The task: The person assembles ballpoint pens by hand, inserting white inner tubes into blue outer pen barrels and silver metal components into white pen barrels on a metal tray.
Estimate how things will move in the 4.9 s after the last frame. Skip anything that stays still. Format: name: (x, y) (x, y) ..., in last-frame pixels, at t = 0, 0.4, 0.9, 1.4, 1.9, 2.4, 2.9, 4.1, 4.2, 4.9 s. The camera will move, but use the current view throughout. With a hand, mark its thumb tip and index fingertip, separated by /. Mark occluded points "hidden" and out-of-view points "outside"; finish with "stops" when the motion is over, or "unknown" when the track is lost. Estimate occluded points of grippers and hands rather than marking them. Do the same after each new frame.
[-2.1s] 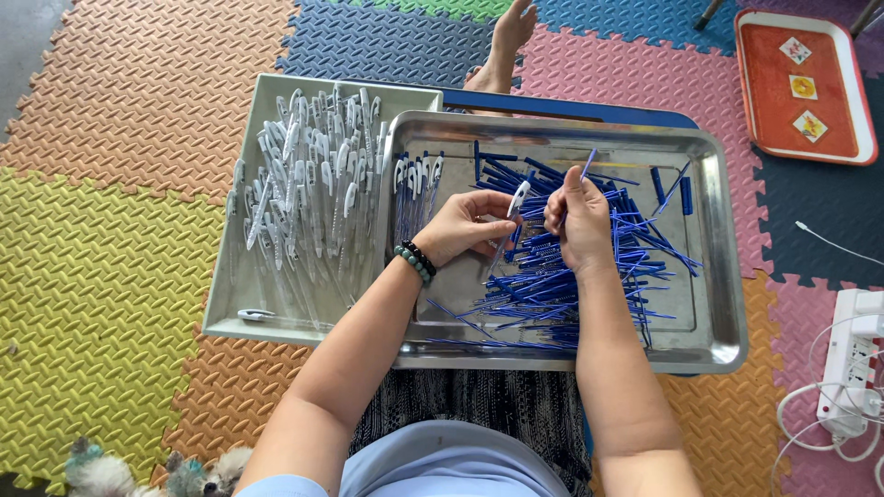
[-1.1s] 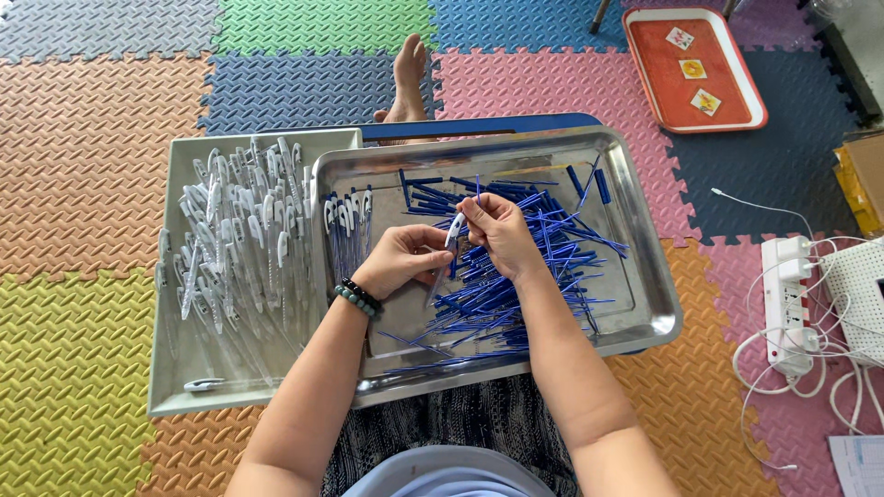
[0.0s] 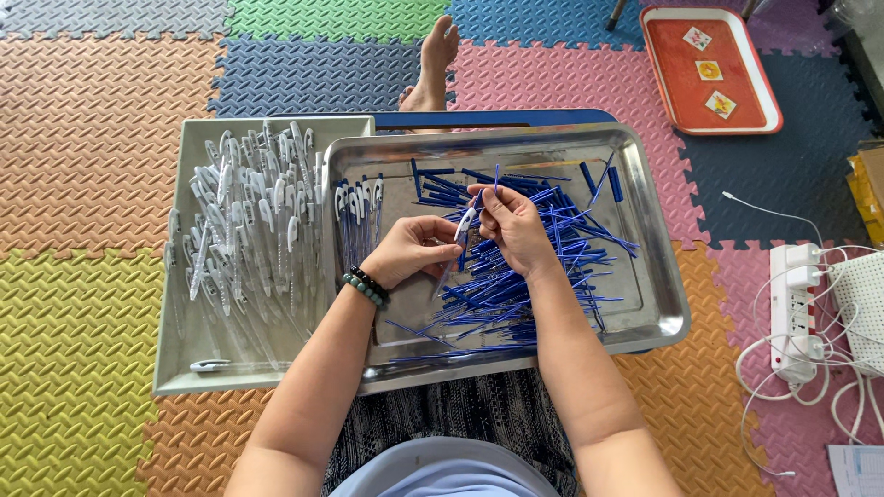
clear pen barrel with white clip: (456, 248) (455, 251) (455, 250) (455, 251) (456, 248) (453, 257) (442, 270) (437, 266) (436, 266) (422, 232)
thin blue ink refill: (496, 191) (499, 194) (498, 192) (500, 196) (497, 197) (516, 185) (539, 184) (497, 194) (503, 192) (534, 182)
blue ink refill with plunger: hidden hidden hidden hidden (465, 233) (477, 224) (495, 214) (466, 229) (472, 227) (486, 213)
left hand: (463, 253)/(463, 233) (465, 255)/(466, 234) (462, 254)/(463, 233) (463, 256)/(462, 234) (462, 255)/(462, 233) (462, 262)/(466, 235) (449, 268)/(474, 228) (445, 261)/(468, 220) (444, 263)/(469, 223) (427, 218)/(443, 215)
right hand: (483, 187)/(469, 189) (477, 196)/(479, 200) (483, 189)/(473, 195) (475, 195)/(485, 204) (476, 198)/(472, 201) (504, 179)/(491, 179) (530, 171)/(519, 169) (471, 196)/(473, 187) (477, 192)/(479, 183) (507, 177)/(516, 175)

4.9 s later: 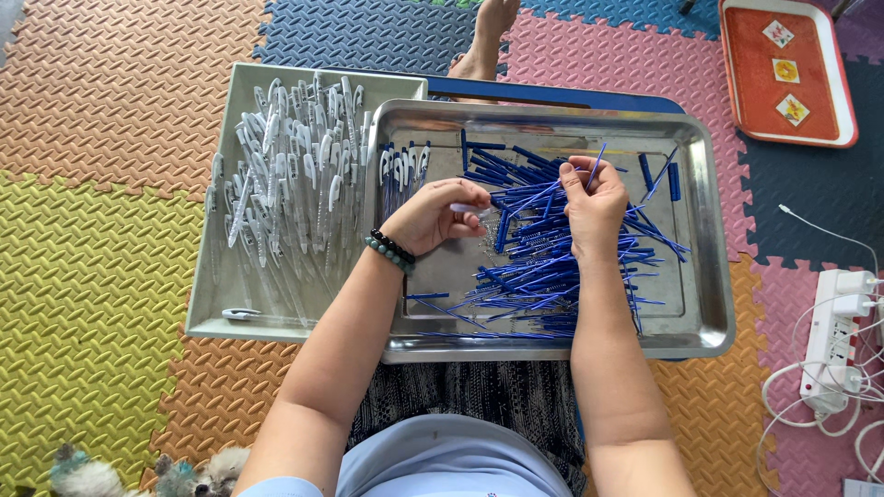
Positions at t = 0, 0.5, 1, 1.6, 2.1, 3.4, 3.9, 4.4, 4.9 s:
clear pen barrel with white clip: (466, 208) (411, 188) hidden hidden hidden hidden hidden hidden hidden
clear pen barrel with white clip: hidden hidden (417, 184) (421, 182) (422, 181) (484, 207) (489, 214) stops
thin blue ink refill: (593, 170) (585, 169) (585, 171) (581, 171) (584, 169) (549, 185) (547, 187) (542, 186) (546, 197)
left hand: (473, 195)/(490, 193) (419, 175)/(438, 140) (340, 193)/(358, 160) (426, 199)/(410, 191) (425, 191)/(412, 191) (489, 205)/(490, 177) stops
right hand: (564, 162)/(574, 160) (557, 162)/(565, 160) (557, 164)/(564, 160) (554, 166)/(559, 162) (587, 159)/(556, 167) (518, 183)/(533, 178) (510, 187)/(523, 182) (511, 188)/(522, 181) (501, 195)/(517, 191)

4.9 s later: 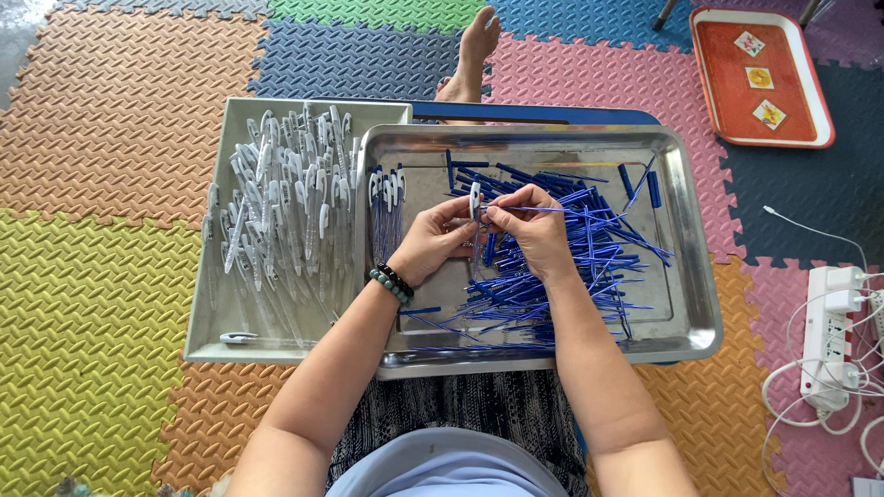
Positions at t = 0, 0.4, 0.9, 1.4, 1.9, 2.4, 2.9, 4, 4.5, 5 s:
clear pen barrel with white clip: (475, 228) (475, 228) (475, 228) (475, 229) (474, 230) (474, 230) (484, 258) (484, 254) (483, 256) (477, 264)
thin blue ink refill: (528, 208) (526, 210) (531, 216) (524, 226) (522, 227) (526, 225) (544, 212) (555, 208) (552, 207) (567, 201)
blue ink refill with plunger: hidden hidden hidden hidden hidden hidden (491, 246) (495, 232) (491, 241) (505, 225)
left hand: (478, 223)/(479, 194) (478, 224)/(478, 194) (479, 223)/(482, 194) (480, 225)/(479, 195) (483, 227)/(479, 196) (480, 225)/(479, 197) (491, 257)/(499, 231) (488, 256)/(500, 232) (487, 257)/(499, 230) (484, 262)/(500, 232)
right hand: (484, 209)/(500, 204) (485, 211)/(499, 207) (487, 207)/(506, 210) (479, 216)/(495, 217) (477, 218)/(492, 217) (483, 213)/(498, 214) (505, 199)/(509, 210) (517, 193)/(513, 179) (505, 200)/(509, 193) (530, 186)/(528, 174)

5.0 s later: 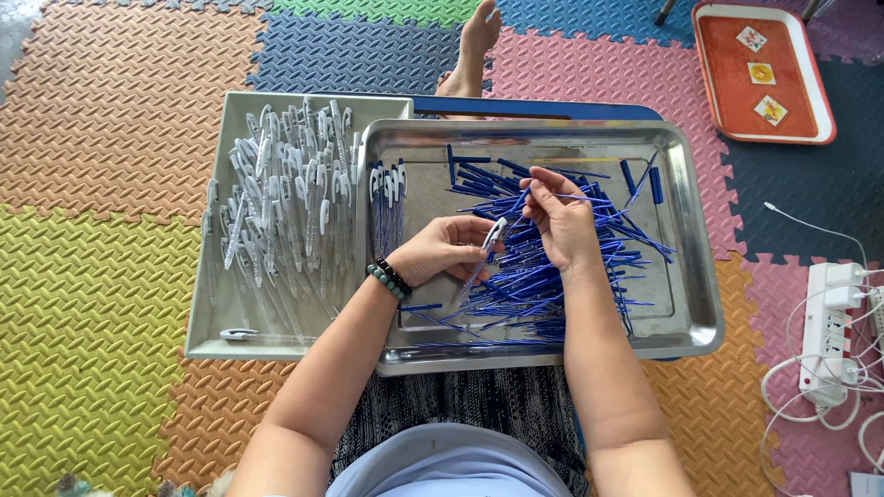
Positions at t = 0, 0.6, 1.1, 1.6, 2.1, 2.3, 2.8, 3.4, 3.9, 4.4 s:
clear pen barrel with white clip: (479, 261) (469, 251) (460, 252) (455, 256) (463, 258) (461, 247) (329, 174) (331, 189) stops
clear pen barrel with white clip: hidden hidden hidden hidden hidden hidden hidden (384, 203) (427, 184) (474, 218)
thin blue ink refill: (570, 197) (560, 203) (532, 212) (598, 203) (589, 201) (595, 201) (560, 198) (545, 173) (547, 195) (542, 200)
blue ink refill with plunger: (507, 221) (504, 213) (476, 235) (531, 196) (518, 206) (522, 202) hidden hidden hidden hidden
left hand: (487, 259)/(503, 228) (472, 237)/(492, 203) (465, 237)/(486, 222) (465, 240)/(482, 236) (487, 235)/(490, 241) (487, 246)/(490, 235) (338, 193)/(345, 168) (392, 205)/(369, 204) (430, 182)/(432, 170) (476, 213)/(479, 190)
right hand: (533, 182)/(531, 170) (515, 186)/(531, 175) (497, 199)/(491, 205) (586, 164)/(568, 172) (558, 169)/(546, 179) (567, 166)/(556, 179) (523, 188)/(539, 164) (520, 187)/(522, 185) (515, 190)/(523, 191) (501, 199)/(516, 197)

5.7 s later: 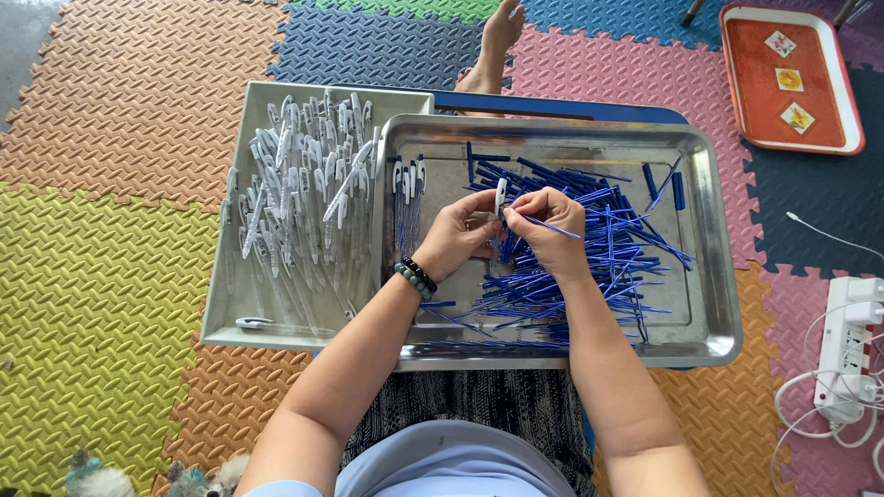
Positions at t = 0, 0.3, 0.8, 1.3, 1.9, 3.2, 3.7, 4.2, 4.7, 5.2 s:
clear pen barrel with white clip: (497, 224) (497, 224) (498, 225) (506, 248) stops
thin blue ink refill: (544, 225) (542, 224) (568, 216) (566, 210) (568, 209) (577, 210) (573, 207) (581, 204) (573, 207) (581, 206)
left hand: (503, 223)/(501, 189) (502, 223)/(501, 189) (504, 224)/(503, 192) (512, 248)/(518, 223) stops
right hand: (500, 212)/(517, 214) (499, 214)/(515, 215) (524, 202)/(541, 207) (529, 191)/(529, 202) (529, 197)/(533, 206) (532, 192)/(535, 199) (535, 189)/(527, 198) (545, 185)/(535, 190) (537, 193)/(529, 196) (544, 186)/(536, 192)

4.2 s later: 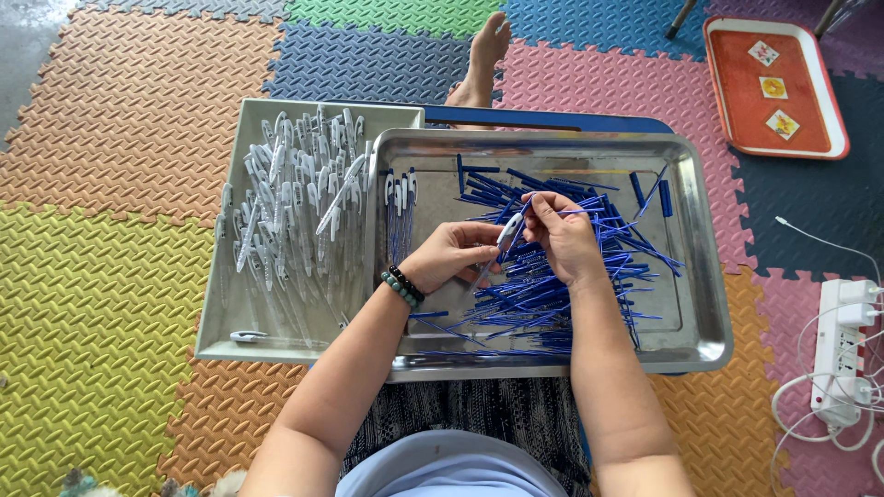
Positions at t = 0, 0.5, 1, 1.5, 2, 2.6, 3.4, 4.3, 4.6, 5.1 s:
clear pen barrel with white clip: (499, 250) (495, 252) (498, 254) (483, 273) (471, 243) (460, 277) (441, 256) hidden hidden hidden
clear pen barrel with white clip: hidden hidden hidden hidden hidden hidden hidden (410, 205) (414, 207) (485, 217)
thin blue ink refill: (569, 213) (561, 216) (569, 214) (580, 214) (553, 223) (578, 217) (542, 232) (538, 191) (545, 193) (555, 202)
left hand: (499, 255)/(507, 230) (497, 255)/(508, 228) (500, 259)/(510, 228) (489, 253)/(506, 226) (480, 226)/(499, 220) (483, 252)/(497, 251) (462, 214)/(476, 202) (400, 202)/(395, 194) (425, 216)/(412, 208) (493, 218)/(490, 200)
right hand: (534, 195)/(524, 199) (526, 203)/(518, 206) (533, 196)/(526, 201) (539, 194)/(536, 191) (513, 209)/(497, 207) (536, 198)/(535, 194) (494, 240)/(489, 220) (515, 205)/(515, 203) (517, 206)/(517, 211) (518, 199)/(525, 195)

